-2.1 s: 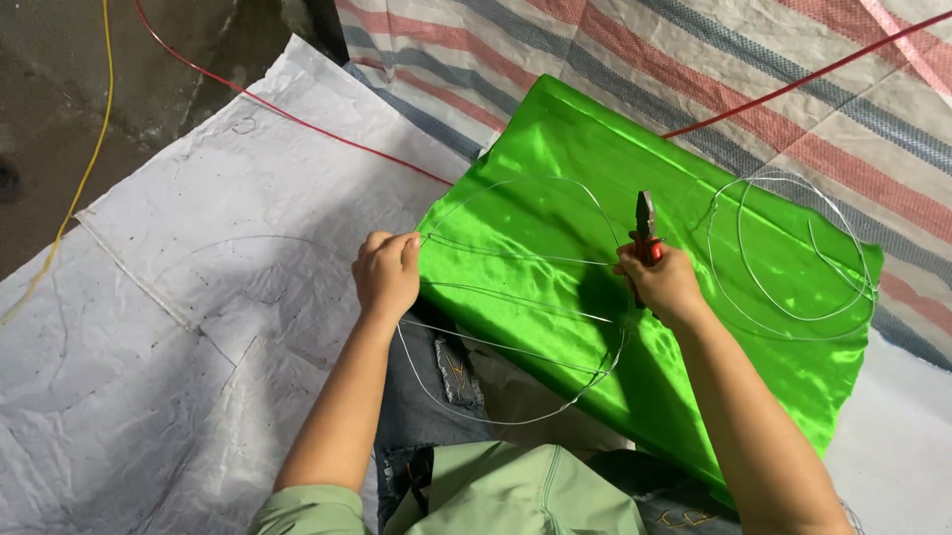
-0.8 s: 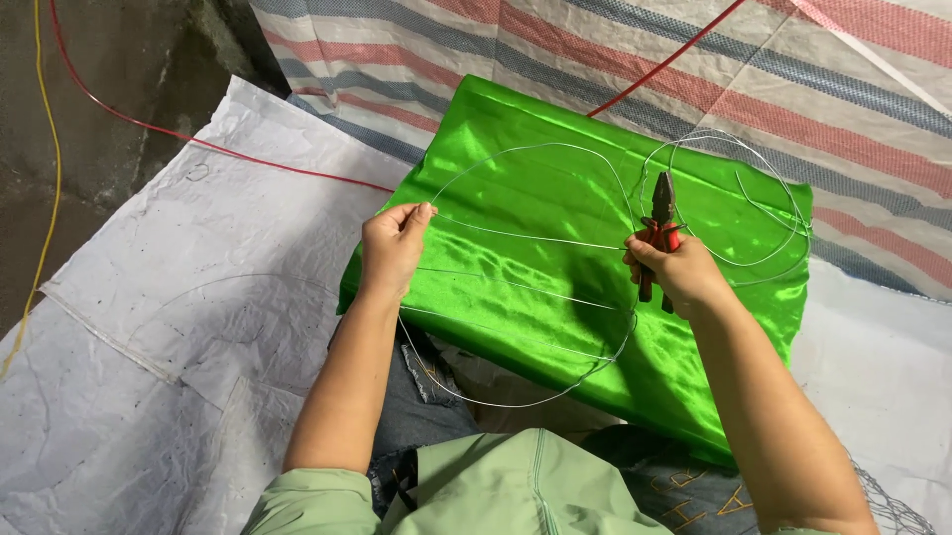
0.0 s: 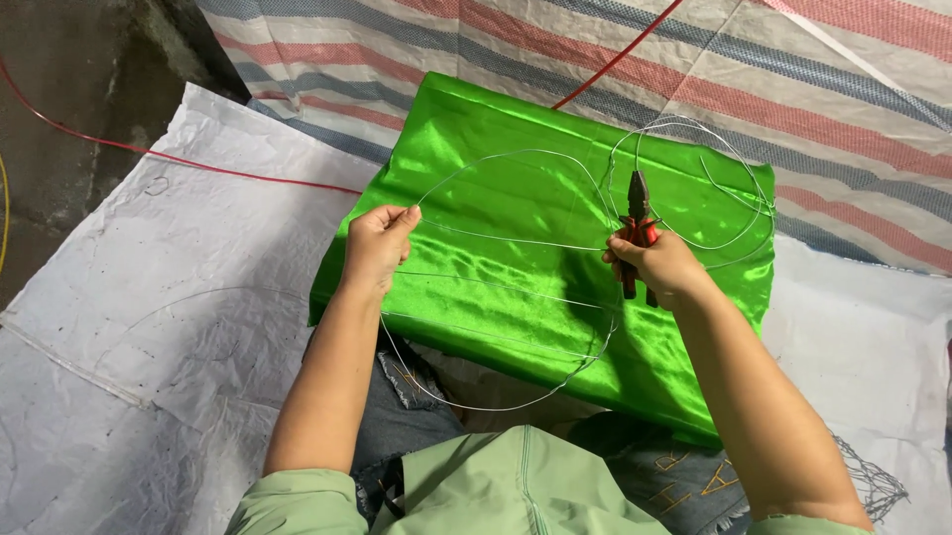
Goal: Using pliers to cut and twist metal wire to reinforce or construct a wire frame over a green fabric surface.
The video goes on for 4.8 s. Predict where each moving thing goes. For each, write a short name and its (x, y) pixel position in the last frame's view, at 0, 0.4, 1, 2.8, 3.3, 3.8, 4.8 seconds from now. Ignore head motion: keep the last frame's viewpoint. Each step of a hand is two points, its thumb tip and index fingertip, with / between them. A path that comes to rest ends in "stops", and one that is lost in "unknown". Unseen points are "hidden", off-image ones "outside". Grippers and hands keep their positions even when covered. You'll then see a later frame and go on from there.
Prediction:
red-handled pliers: (640, 230) (753, 228) (812, 230) hidden hidden hidden (628, 351)
round wire frame with crossbars: (501, 278) (471, 273) (477, 248) (464, 269) stops
long thin wire: (208, 291) hidden hidden (235, 329) (220, 298) (78, 317) (414, 257)
left hand: (415, 208)/(415, 215) (385, 195)/(391, 207) (402, 170)/(403, 189) (393, 386)/(383, 387) (355, 339)/(360, 343) (192, 333)/(197, 328) (134, 274)/(113, 214)
right hand: (611, 239)/(612, 241) (714, 236)/(721, 235) (785, 244)/(787, 239) unknown

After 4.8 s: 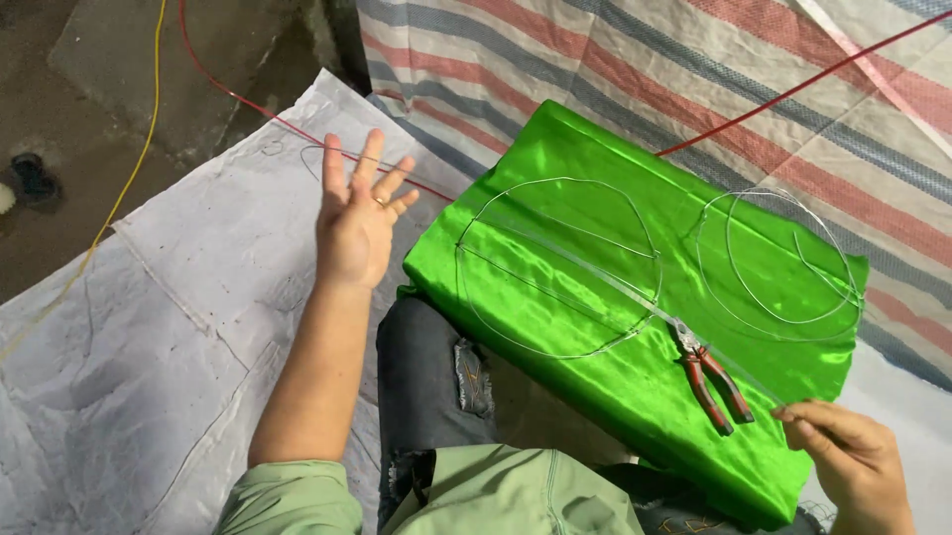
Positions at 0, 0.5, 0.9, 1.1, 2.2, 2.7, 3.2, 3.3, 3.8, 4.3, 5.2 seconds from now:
long thin wire: (535, 241) (511, 301) (251, 225) (230, 245) (504, 281) (431, 271) (577, 189) (576, 183) (571, 215) (564, 221) (559, 216)
left hand: (349, 186)/(334, 141) (282, 153)/(290, 150) (125, 145)/(130, 142) (26, 133)/(36, 129) (250, 148)/(247, 142) (184, 155)/(172, 150) (531, 183)/(530, 171) (510, 169)/(513, 159) (500, 191)/(498, 195) (508, 206)/(509, 206) (511, 202)/(511, 205)
right hand: (799, 432)/(784, 411) (866, 473)/(850, 461) (855, 421)/(897, 416) (769, 397)/(836, 379) (858, 381)/(869, 381) (749, 322)/(752, 327) (644, 211)/(645, 212) (659, 211)/(657, 211) (656, 265)/(656, 262) (642, 268)/(642, 266) (643, 271)/(642, 271)

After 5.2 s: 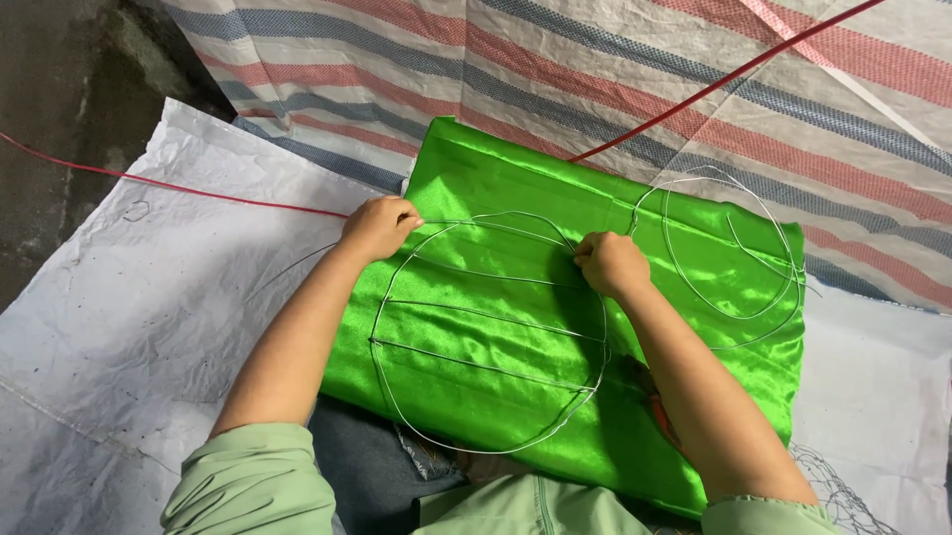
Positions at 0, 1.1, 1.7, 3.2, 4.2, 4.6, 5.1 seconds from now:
red-handled pliers: (653, 398) (653, 398) (653, 398) (651, 390) (603, 470) stops
long thin wire: (476, 223) (465, 223) (453, 224) (401, 179) (576, 419) (577, 431) (574, 436)
left hand: (417, 223)/(418, 223) (420, 230)/(426, 226) (417, 233)/(422, 227) (387, 194)/(390, 193) (573, 428)/(569, 426) (578, 437)/(576, 434) (575, 444)/(570, 445)
right hand: (581, 262)/(580, 260) (575, 250)/(576, 250) (588, 249)/(578, 247) (636, 424)/(670, 373) (581, 494)/(565, 464) (582, 498)/(565, 468) (580, 494)/(575, 460)

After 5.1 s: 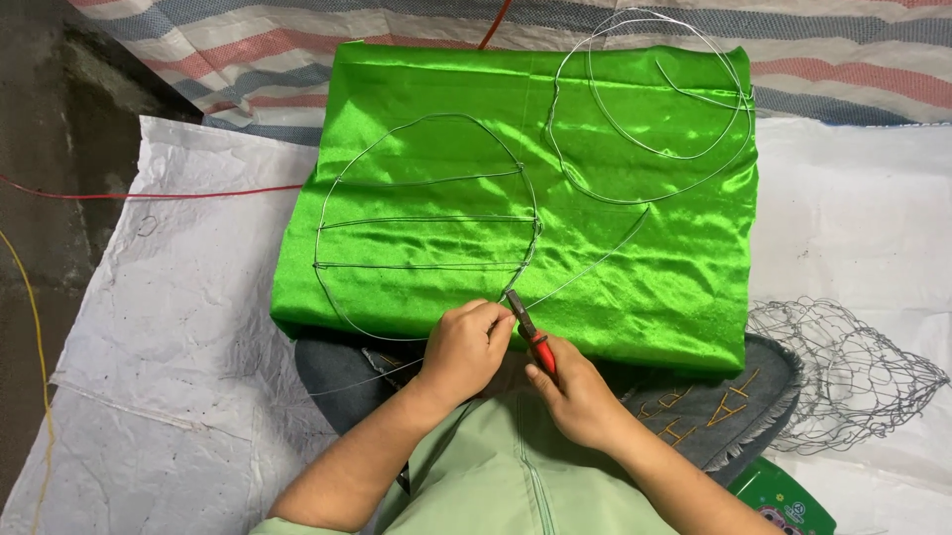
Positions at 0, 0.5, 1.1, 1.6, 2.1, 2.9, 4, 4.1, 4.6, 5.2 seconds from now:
red-handled pliers: (537, 343) (537, 349) (540, 351) (543, 344) (616, 220) (618, 231) (494, 123) (507, 119) (536, 111) (533, 143)
round wire frame with crossbars: (425, 227) (425, 227) (425, 227) (425, 227) (425, 227) (425, 227) (418, 212) (429, 212) (450, 219) (406, 216)
long thin wire: (506, 317) (506, 323) (505, 321) (328, 382) (282, 409) hidden hidden hidden hidden hidden
short wire piece: hidden hidden hidden (594, 255) (594, 255) (563, 248) (288, 199) (302, 189) (336, 129) (297, 98)
left hand: (507, 322)/(505, 326) (506, 327)/(502, 335) (503, 326)/(503, 330) (439, 310)/(442, 313) (324, 395)/(329, 395) (305, 371)/(306, 363) (359, 200)/(365, 194) (322, 189)/(329, 185) (350, 159)/(346, 167) (315, 130)/(312, 133)
right hand: (532, 373)/(527, 345) (531, 377)/(528, 363) (527, 379)/(522, 369) (544, 382)/(528, 365) (619, 245)/(616, 216) (622, 247)/(615, 224) (473, 168)/(478, 138) (492, 156)/(500, 128) (529, 134)/(531, 121) (504, 172)/(514, 154)

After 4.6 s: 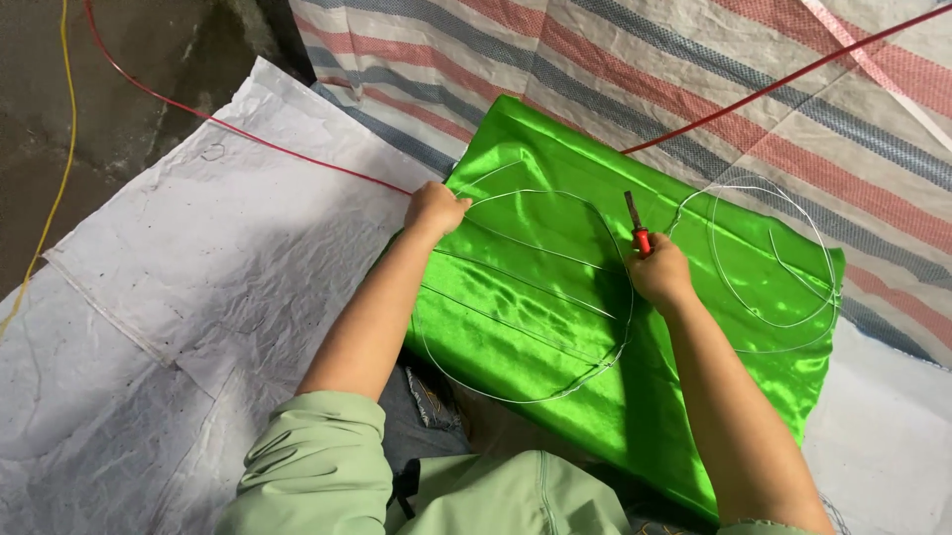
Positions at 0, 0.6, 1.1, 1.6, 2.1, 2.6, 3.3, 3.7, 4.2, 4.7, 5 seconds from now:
red-handled pliers: (640, 238) (639, 268) (639, 292) (645, 358) (652, 355) (653, 359) (649, 370) (649, 374) (646, 381) (645, 379) (654, 396)
round wire frame with crossbars: (524, 294) (498, 280) (485, 283) (489, 281) (495, 280) (497, 281) (501, 270) (501, 272) (504, 275) stops
short wire piece: (479, 180) (484, 152) (645, 244) (659, 255) (672, 268) (671, 275) (679, 282) (677, 277) (682, 292) stops
left hand: (465, 205)/(454, 208) (467, 176)/(461, 176) (611, 279)/(608, 281) (620, 281)/(617, 283) (626, 292)/(624, 295) (628, 296)/(626, 300) (631, 302)/(627, 306) (630, 296)/(628, 303) (630, 303)/(627, 312) stops
right hand: (633, 257)/(636, 246) (611, 286)/(621, 272) (612, 308)/(619, 293) (648, 383)/(655, 385) (661, 381)/(658, 367) (665, 386)/(659, 370) (648, 395)/(655, 393) (644, 397)/(652, 406) (641, 397)/(652, 413) (643, 399)/(648, 412) (654, 413)/(657, 424)

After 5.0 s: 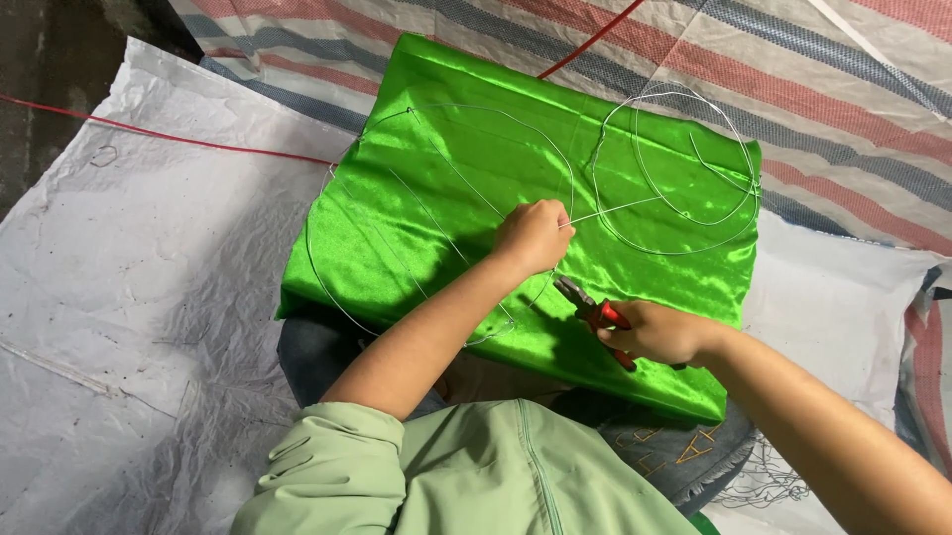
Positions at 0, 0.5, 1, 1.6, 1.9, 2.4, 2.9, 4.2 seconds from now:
red-handled pliers: (598, 315) (727, 321) (744, 323) (723, 293) (711, 287) (674, 285) (653, 295) (647, 318)
round wire frame with crossbars: (440, 226) (519, 241) (529, 230) (515, 241) (493, 249) (493, 297) (490, 282) (499, 302)
short wire piece: (602, 213) (592, 346) (703, 268) (690, 300) stops
left hand: (561, 230)/(564, 240) (538, 337)/(533, 338) (617, 299)/(629, 294) (604, 211)/(606, 201) (584, 195)/(592, 189) (585, 255)/(602, 259) (604, 259)/(594, 255) (595, 296)/(611, 289)
right hand: (600, 332)/(605, 341) (729, 341)/(703, 323) (741, 338)/(713, 315) (713, 290)/(699, 281) (694, 298)/(691, 292) (680, 313)/(666, 286) (669, 326)/(656, 284) (632, 340)/(626, 327)

